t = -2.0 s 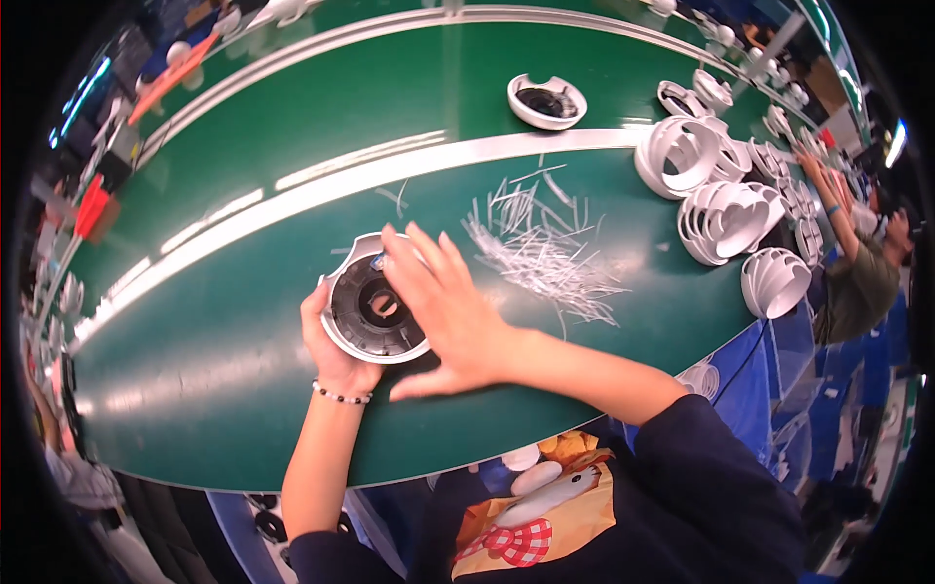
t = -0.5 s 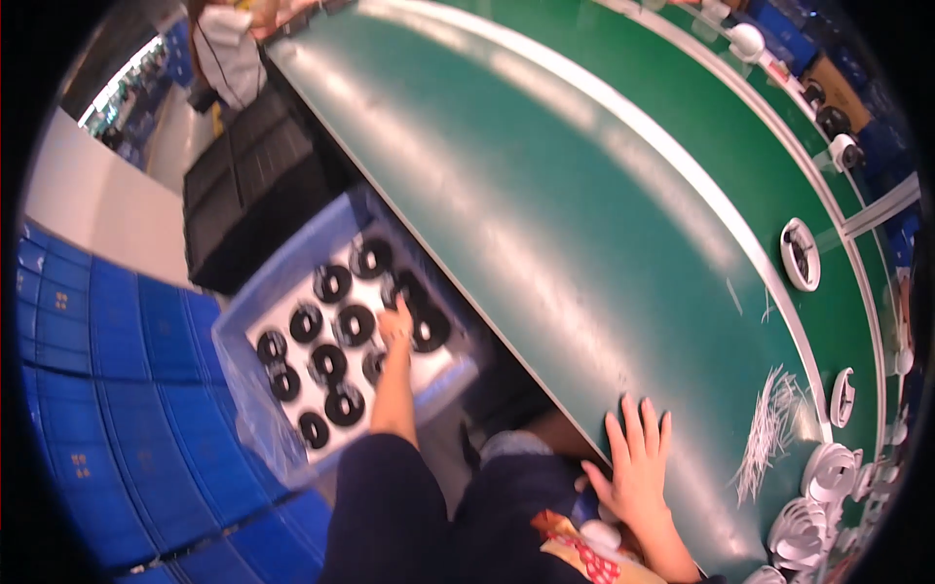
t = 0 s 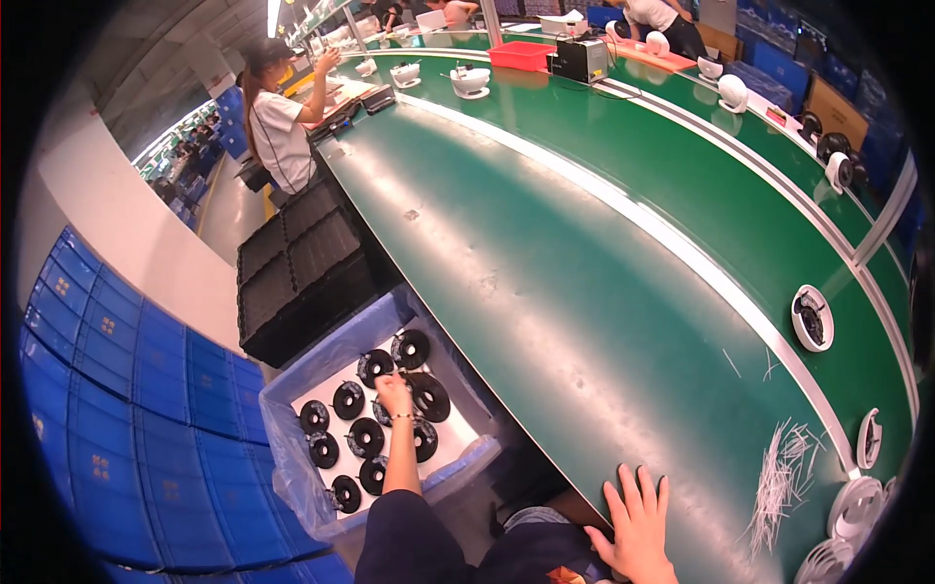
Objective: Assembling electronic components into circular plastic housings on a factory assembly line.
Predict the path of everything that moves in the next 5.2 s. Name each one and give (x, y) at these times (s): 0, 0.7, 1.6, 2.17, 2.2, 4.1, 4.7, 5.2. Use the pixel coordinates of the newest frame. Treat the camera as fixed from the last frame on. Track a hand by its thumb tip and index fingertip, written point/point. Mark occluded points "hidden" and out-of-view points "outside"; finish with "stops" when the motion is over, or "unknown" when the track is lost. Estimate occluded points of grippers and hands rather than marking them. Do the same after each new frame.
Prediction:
black disc with circuit board: (425, 396) (547, 250) (578, 218) stops
black disc with circuit board: hidden (359, 380) (360, 348) (504, 275) stops
black disc with circuit board: (411, 349) (411, 349) (411, 349) (411, 349) (413, 348) (578, 276) (576, 289) (576, 289)
black disc with circuit board: (375, 366) (375, 366) (375, 366) (375, 366) (375, 366) (533, 366) (578, 361) (578, 361)
left hand: (395, 372)/(392, 379) (501, 199)/(507, 214) (346, 352)/(339, 354) (430, 285)/(424, 271) (405, 279)/(395, 261) (542, 281)/(531, 286) (345, 380)/(343, 379) (376, 405)/(363, 426)
right hand: (595, 528)/(614, 483) (575, 533)/(587, 491) (571, 514)/(575, 474) stops

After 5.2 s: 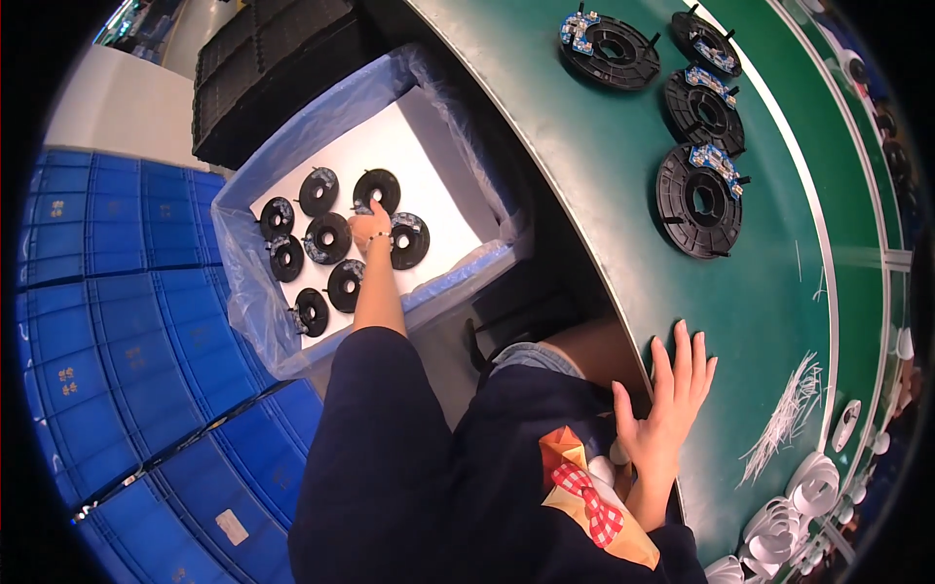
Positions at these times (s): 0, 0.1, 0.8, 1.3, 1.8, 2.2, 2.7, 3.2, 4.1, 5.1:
black disc with circuit board: (377, 193) (390, 190) outside outside stops
black disc with circuit board: (405, 239) (410, 241) (458, 19) (508, 24) (536, 15) stops
black disc with circuit board: (327, 238) (327, 238) (327, 238) (327, 238) (327, 238) (329, 236) (339, 242) (299, 154) (794, 185) (783, 166)
black disc with circuit board: (346, 285) (346, 285) (346, 285) (346, 285) (346, 285) (346, 285) (364, 284) (346, 210) (768, 237) (768, 237)
left hand: (373, 198)/(355, 224) (388, 200)/(364, 219) outside outside (324, 199)/(314, 201) (331, 241)/(301, 251) (338, 250)/(320, 265) (291, 165)/(285, 159) (800, 176)/(786, 106) (313, 190)/(306, 200)

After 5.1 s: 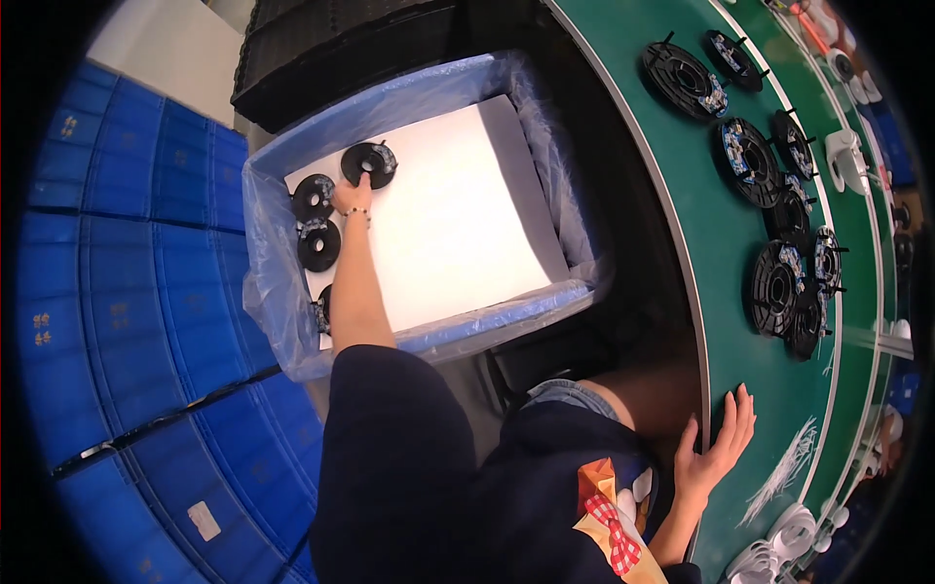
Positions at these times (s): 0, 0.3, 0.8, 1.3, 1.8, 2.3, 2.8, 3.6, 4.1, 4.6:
black disc with circuit board: (368, 165) (348, 175) (387, 195) (479, 227) (451, 185) (735, 223) (794, 388) (778, 398) stops
black disc with circuit board: (314, 197) (329, 202) (357, 212) (449, 246) (433, 219) (648, 229) (730, 254) stops
black disc with circuit board: (317, 244) (317, 244) (317, 244) (317, 244) (317, 244) (317, 244) (317, 244) (348, 257) (351, 243) (369, 231)
black disc with circuit board: (326, 310) (326, 310) (326, 310) (326, 310) hidden hidden hidden (344, 303) (375, 287) (388, 273)
left hand: (365, 174)/(354, 183) (335, 183)/(320, 182) (372, 200)/(363, 209) (458, 216)/(446, 223) (419, 176)/(410, 194) (705, 164)/(685, 182) (779, 359)/(763, 361) (334, 266)/(314, 273) (346, 256)/(343, 276) (360, 240)/(368, 255)
right hand: (703, 420)/(731, 392) (700, 421)/(738, 390) (694, 423)/(736, 388) (685, 416)/(732, 385) (675, 430)/(719, 397) (670, 432)/(709, 400) (673, 433)/(706, 402) (695, 429)/(710, 413) (697, 427)/(709, 415) (688, 429)/(707, 417)

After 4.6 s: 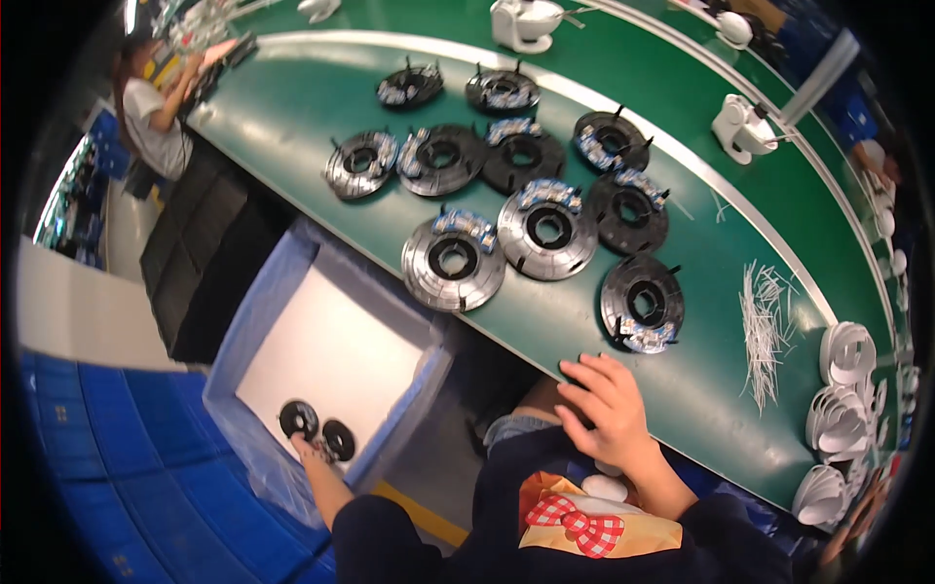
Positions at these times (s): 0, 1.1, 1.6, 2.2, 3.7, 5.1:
black disc with circuit board: (298, 420) (265, 362) (672, 127) (667, 153) stops
black disc with circuit board: (337, 439) (297, 402) (646, 203) (674, 217) stops
white foam sheet: (333, 358) (333, 358) (333, 358) (333, 358) (266, 414) (880, 325)
left hand: (298, 431)/(312, 438) (258, 381)/(273, 378) (635, 115)/(640, 137) (665, 99)/(633, 79) (306, 439)/(310, 441) (546, 459)/(481, 506)
right hand: (566, 410)/(568, 390) (542, 428)/(545, 408) (531, 436)/(533, 412) (546, 432)/(548, 407) (530, 447)/(524, 427) (873, 444)/(873, 433)

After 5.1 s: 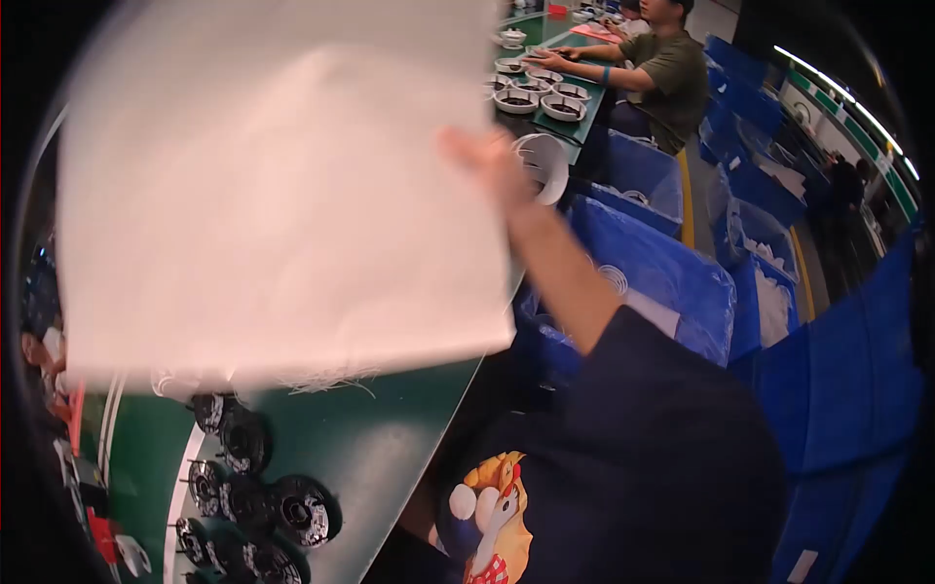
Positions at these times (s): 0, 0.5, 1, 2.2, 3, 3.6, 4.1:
black disc with circuit board: (302, 511) (302, 511) (302, 511) (302, 511) (302, 511) (316, 485) (319, 464)
white foam sheet: (285, 190) (670, 96) (665, 138) hidden hidden hidden hidden
white plastic ring housing: hidden hidden hidden hidden (427, 169) (379, 455) (377, 449)
left hand: outside outside outside (265, 542)/(232, 543) (308, 528)/(279, 500) (299, 483)/(267, 472) (305, 467)/(287, 475)
right hand: (421, 152)/(412, 152) (697, 139)/(704, 142) (684, 178)/(686, 181) (429, 165)/(407, 154) (418, 124)/(409, 109) (370, 426)/(342, 399) (426, 468)/(342, 440)

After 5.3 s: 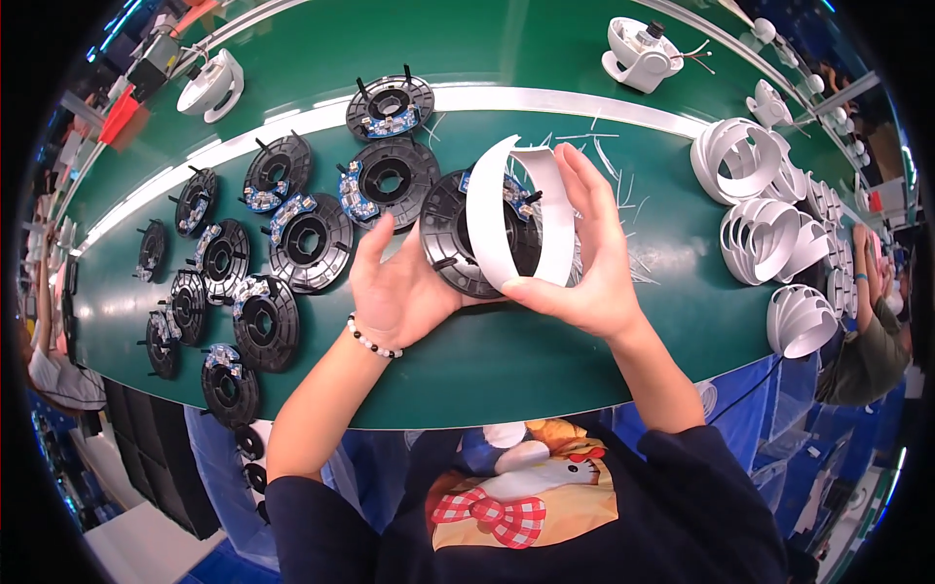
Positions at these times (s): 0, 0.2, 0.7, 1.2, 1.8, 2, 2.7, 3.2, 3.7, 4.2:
black disc with circuit board: (479, 234) (457, 264) (439, 264) (433, 284) (426, 266) (435, 267) (416, 255) (422, 256) (444, 242) (436, 242)
white plastic ring housing: (520, 219) (476, 269) (453, 268) (454, 278) (433, 262) (439, 264) (421, 241) (440, 252) (459, 234) (452, 224)
left hand: (372, 209)/(474, 190) (384, 201)/(471, 186) (377, 191)/(461, 191) (367, 205)/(470, 198) (370, 247)/(432, 202) (381, 248)/(439, 192) (332, 210)/(392, 184) (361, 207)/(433, 209) (387, 226)/(437, 206) (376, 237)/(430, 200)
right hand: (506, 287)/(571, 149) (467, 343)/(517, 192) (444, 349)/(467, 202) (464, 348)/(458, 198) (423, 334)/(476, 179) (424, 334)/(490, 189) (456, 309)/(428, 262) (472, 282)/(458, 250) (467, 279)/(447, 258) (469, 281)/(452, 264)

